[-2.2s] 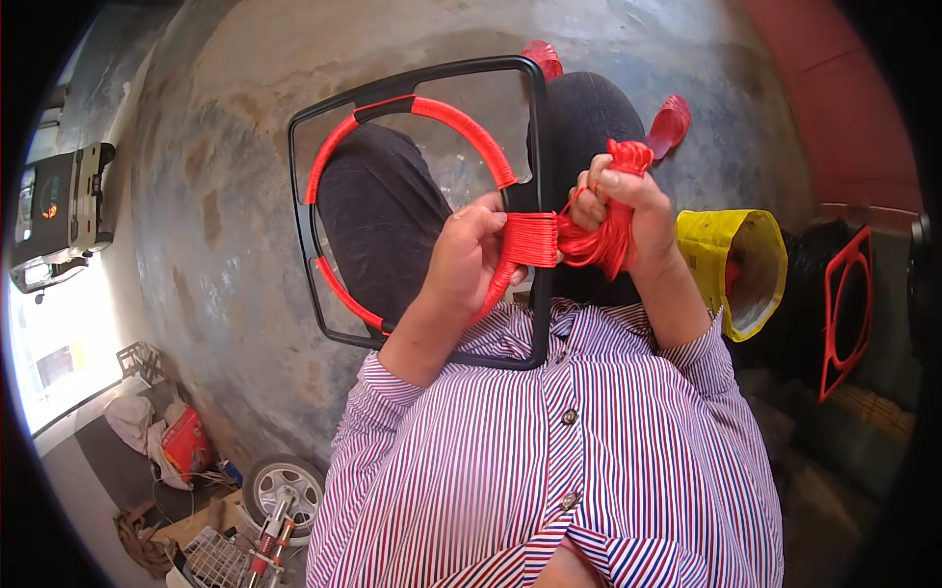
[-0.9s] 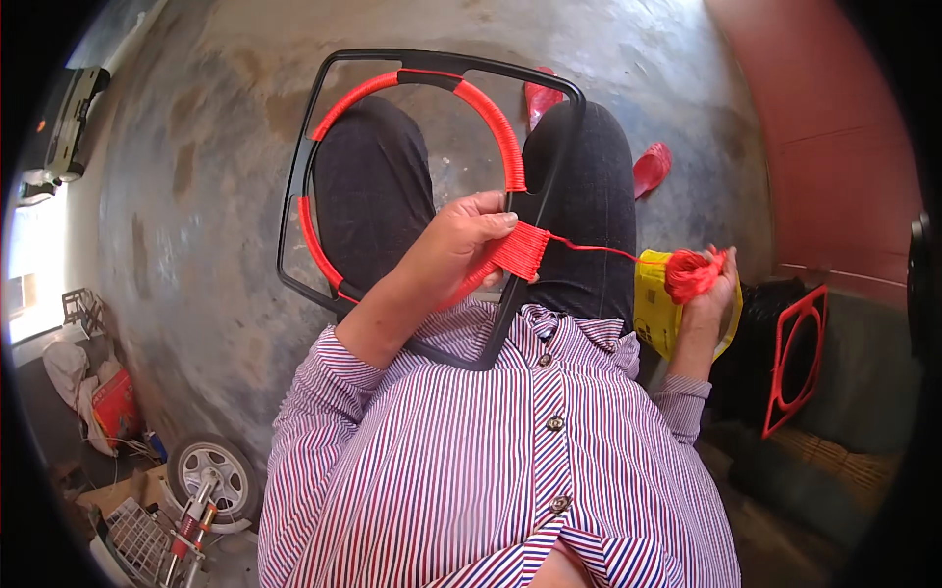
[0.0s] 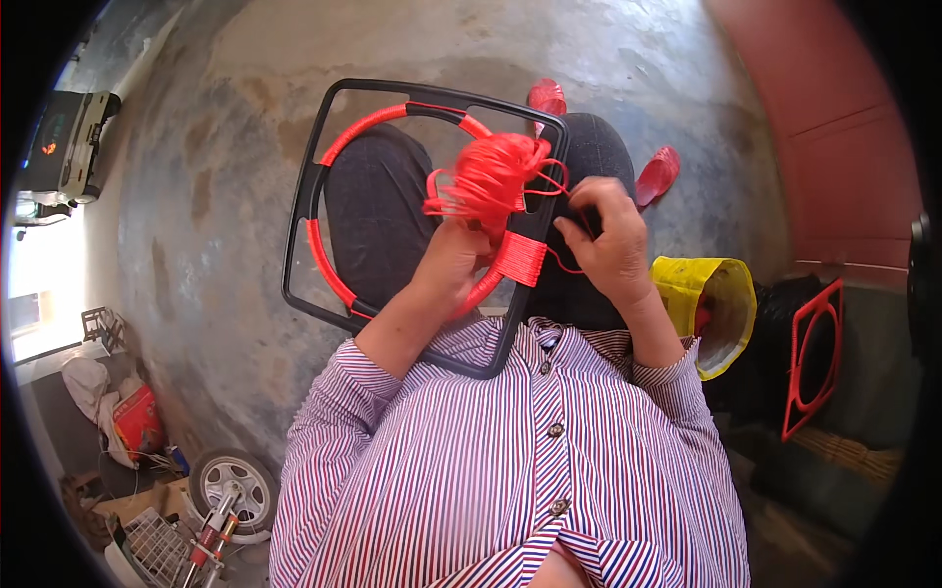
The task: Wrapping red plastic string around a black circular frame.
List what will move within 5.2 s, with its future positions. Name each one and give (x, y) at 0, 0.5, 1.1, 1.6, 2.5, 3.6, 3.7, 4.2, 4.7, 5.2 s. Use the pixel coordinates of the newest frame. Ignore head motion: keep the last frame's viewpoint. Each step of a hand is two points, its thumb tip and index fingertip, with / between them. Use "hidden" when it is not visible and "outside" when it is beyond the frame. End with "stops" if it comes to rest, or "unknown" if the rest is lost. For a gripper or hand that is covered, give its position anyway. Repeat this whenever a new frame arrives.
bundle of red plastic string: (489, 182) (473, 201) (617, 222) (591, 222) (621, 245) (574, 284) (567, 288) (725, 260) (672, 282) (576, 289)
left hand: (496, 241)/(503, 198) (508, 248)/(524, 216) (507, 236)/(523, 220) (507, 231)/(526, 218) (504, 230)/(526, 215) (511, 237)/(516, 233) (510, 235)/(514, 230) (519, 226)/(532, 237) (510, 213)/(533, 227) (490, 204)/(519, 226)
right hand: (562, 225)/(570, 199) (543, 251)/(557, 216) (680, 232)/(661, 188) (633, 196)/(603, 180) (717, 247)/(688, 226) (564, 253)/(575, 238) (557, 255)/(570, 239) (770, 223)/(756, 224) (710, 291)/(700, 247) (551, 275)/(561, 208)

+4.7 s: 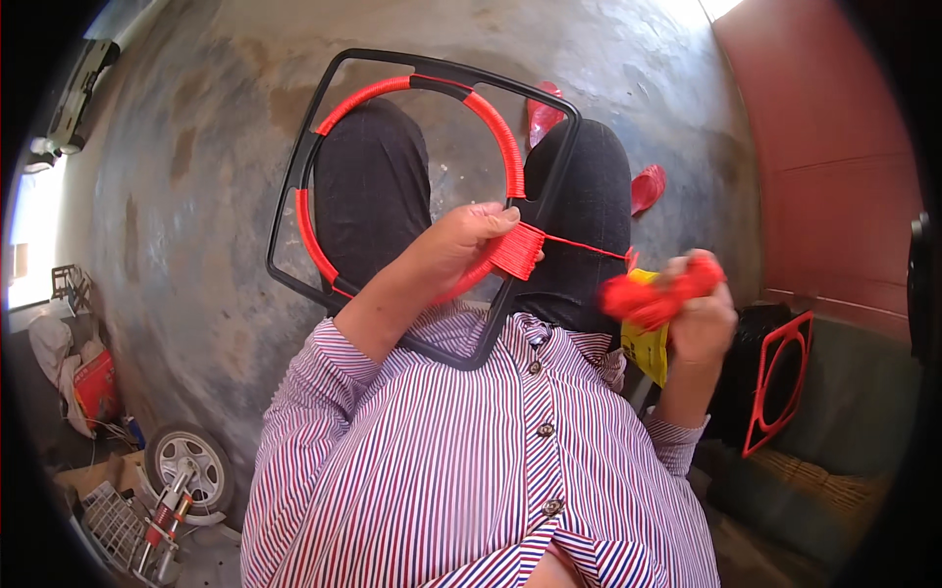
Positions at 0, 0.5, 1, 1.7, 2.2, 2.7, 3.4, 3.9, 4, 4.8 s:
bundle of red plastic string: (659, 293) (565, 287) (534, 238) (482, 195) (587, 216) (709, 265) (587, 273) (604, 265) (606, 261) (603, 275)
left hand: (510, 204)/(531, 222) (493, 192)/(519, 218) (479, 193)/(486, 190) (506, 230)/(508, 206) (481, 196)/(480, 177) (501, 192)/(521, 180) (495, 196)/(529, 194) (503, 218)/(538, 209) (499, 215)/(536, 211) (495, 221)/(529, 213)
right hand: (695, 305)/(691, 263) (543, 271)/(559, 207) (562, 225)/(579, 165) (502, 237)/(499, 192) (625, 242)/(628, 221) (764, 254)/(730, 247) (564, 272)/(562, 245) (636, 229)/(625, 225) (636, 224)/(628, 226) (607, 245)/(608, 245)

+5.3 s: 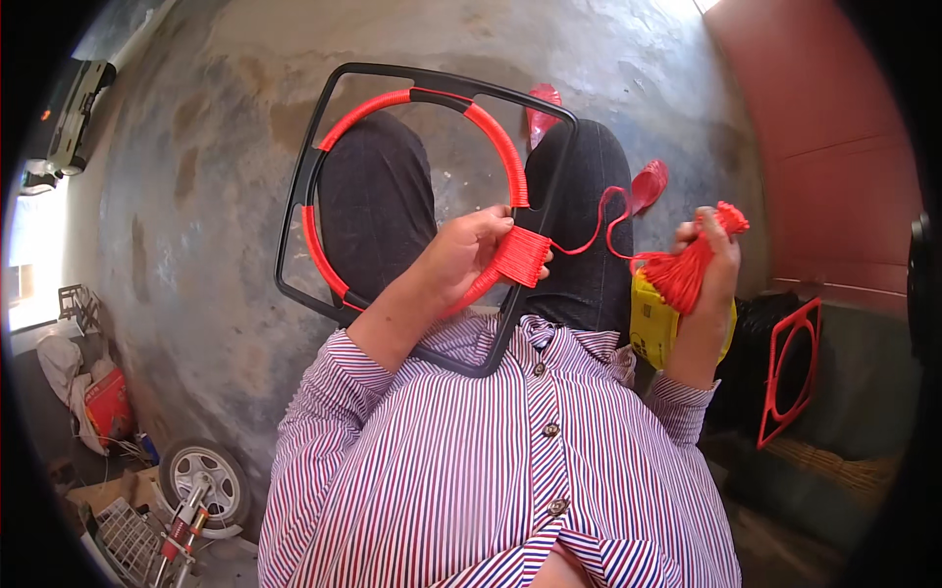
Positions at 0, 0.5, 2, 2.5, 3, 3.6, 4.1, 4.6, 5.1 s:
bundle of red plastic string: (692, 262) (523, 192) (484, 187) (610, 229) (596, 208) (582, 285) (610, 287) (613, 292) (602, 316)
left hand: (504, 215)/(532, 212) (478, 199)/(495, 186) (508, 248)/(531, 211) (502, 226)/(521, 216) (503, 220)/(524, 207) (513, 224)/(532, 208) (518, 231)/(531, 219) (511, 225)/(520, 219) (505, 220)/(507, 218)
right hand: (705, 213)/(700, 213) (526, 209)/(514, 177) (535, 254)/(549, 219) (669, 230)/(650, 195) (691, 229)/(663, 192) (578, 245)/(584, 225) (611, 248)/(621, 227) (623, 254)/(632, 227) (598, 287)/(610, 258)

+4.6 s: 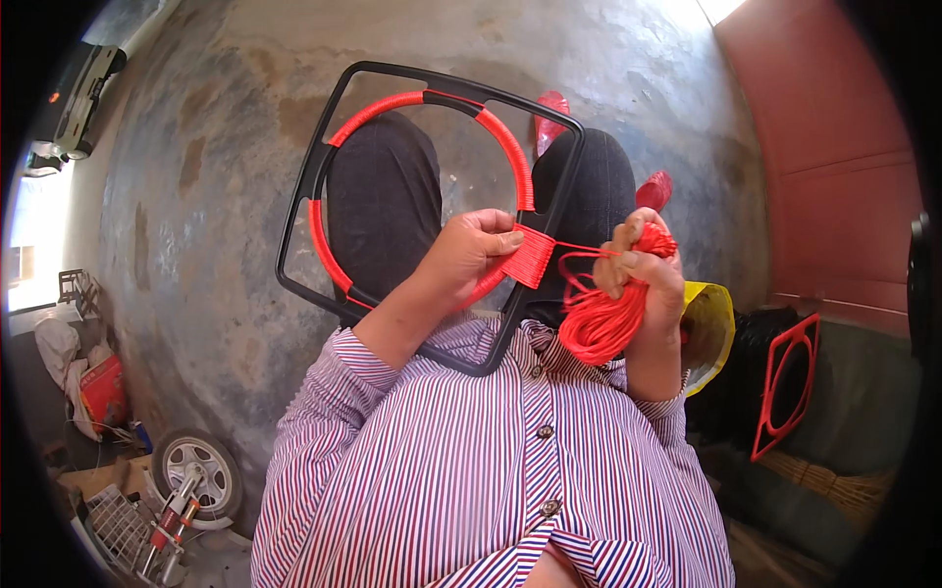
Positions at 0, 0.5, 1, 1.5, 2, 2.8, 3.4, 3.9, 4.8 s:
bundle of red plastic string: (615, 298) (604, 322) (656, 296) (733, 286) (579, 308) (502, 197) (515, 200) (542, 230) (606, 225)
left hand: (517, 229)/(527, 224) (512, 224)/(514, 222) (510, 222)/(522, 222) (511, 203)/(528, 209) (491, 195)/(522, 213) (480, 195)/(482, 186) (518, 230)/(517, 201) (481, 195)/(490, 183) (496, 191)/(533, 199)
right hand: (626, 262)/(637, 236) (601, 294)/(614, 266) (677, 254)/(681, 236) (767, 287)/(768, 255) (573, 309)/(573, 270) (549, 226)/(558, 181) (530, 239)/(538, 182) (589, 252)/(588, 218) (645, 218)/(648, 205)

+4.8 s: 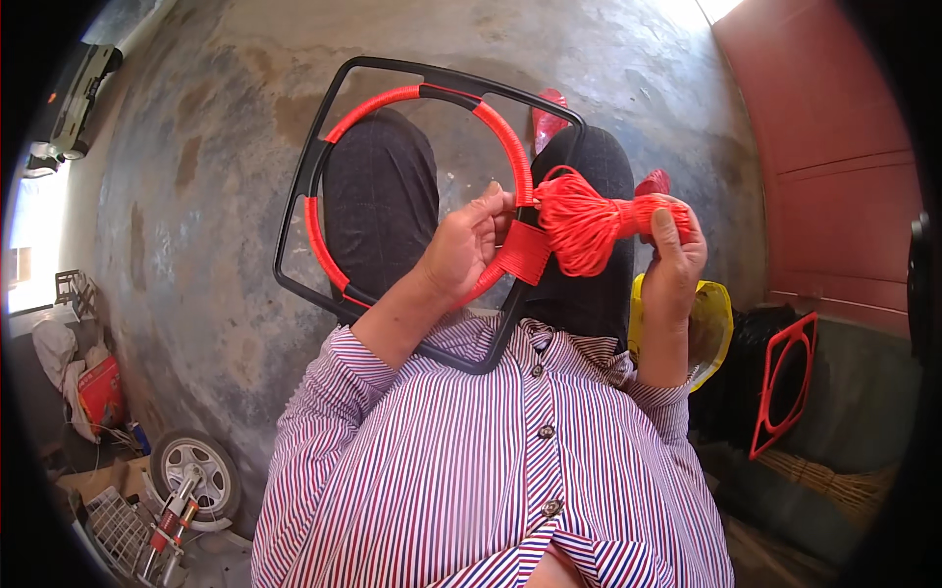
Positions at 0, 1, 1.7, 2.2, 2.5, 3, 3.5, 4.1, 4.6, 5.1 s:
bundle of red plastic string: (606, 222) (567, 265) (587, 261) (703, 238) (616, 271) (597, 284) (580, 282) (605, 255) (597, 263) (590, 277)
left hand: (496, 186)/(533, 195) (490, 189)/(532, 207) (494, 191)/(532, 205) (495, 185)/(529, 199) (491, 189)/(528, 200) (476, 181)/(531, 197) (479, 179)/(533, 196) (488, 189)/(531, 197) (508, 212)/(534, 217) (518, 215)/(533, 212)
right hand: (646, 215)/(649, 203) (566, 241)/(585, 240) (578, 244)/(597, 236) (763, 199)/(748, 203) (623, 220)/(616, 213) (580, 260)/(590, 256) (558, 255)/(553, 227) (625, 229)/(620, 219) (621, 223)/(618, 228) (604, 237)/(602, 238)

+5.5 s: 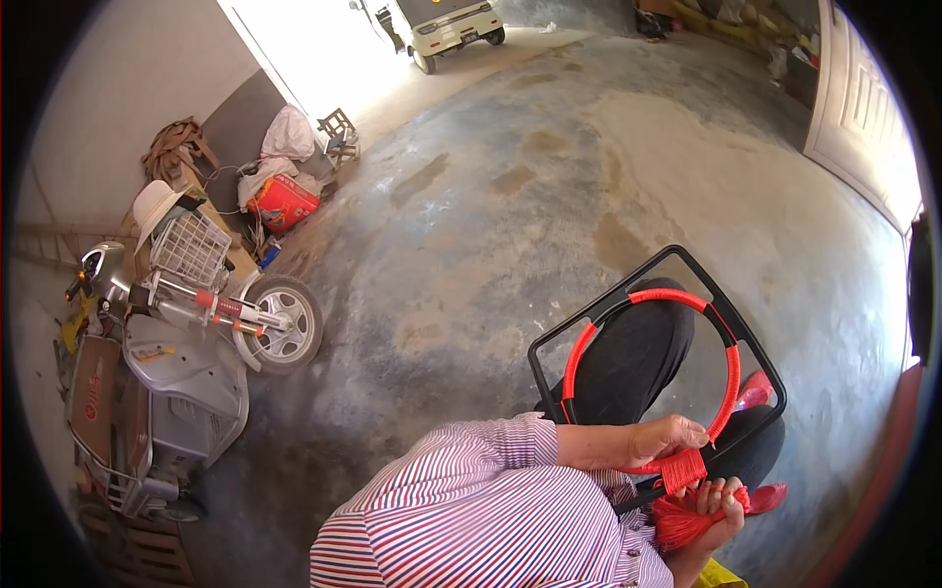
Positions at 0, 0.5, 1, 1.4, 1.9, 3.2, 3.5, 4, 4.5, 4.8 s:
bundle of red plastic string: (695, 517) (693, 510) (687, 508) (690, 507) (691, 503) hidden (689, 496) stops
left hand: (707, 433)/(708, 447) (704, 429)/(708, 437) (684, 427)/(697, 428) (677, 431)/(700, 436) (673, 435)/(694, 443) (677, 432)/(696, 437) (675, 432)/(694, 437) (676, 429)/(695, 435) (679, 430)/(696, 436) (688, 423)/(700, 431)
right hand: (730, 495)/(726, 497) (728, 491)/(725, 491) (718, 495)/(715, 497) (713, 497)/(710, 495) (709, 493)/(710, 490) unknown

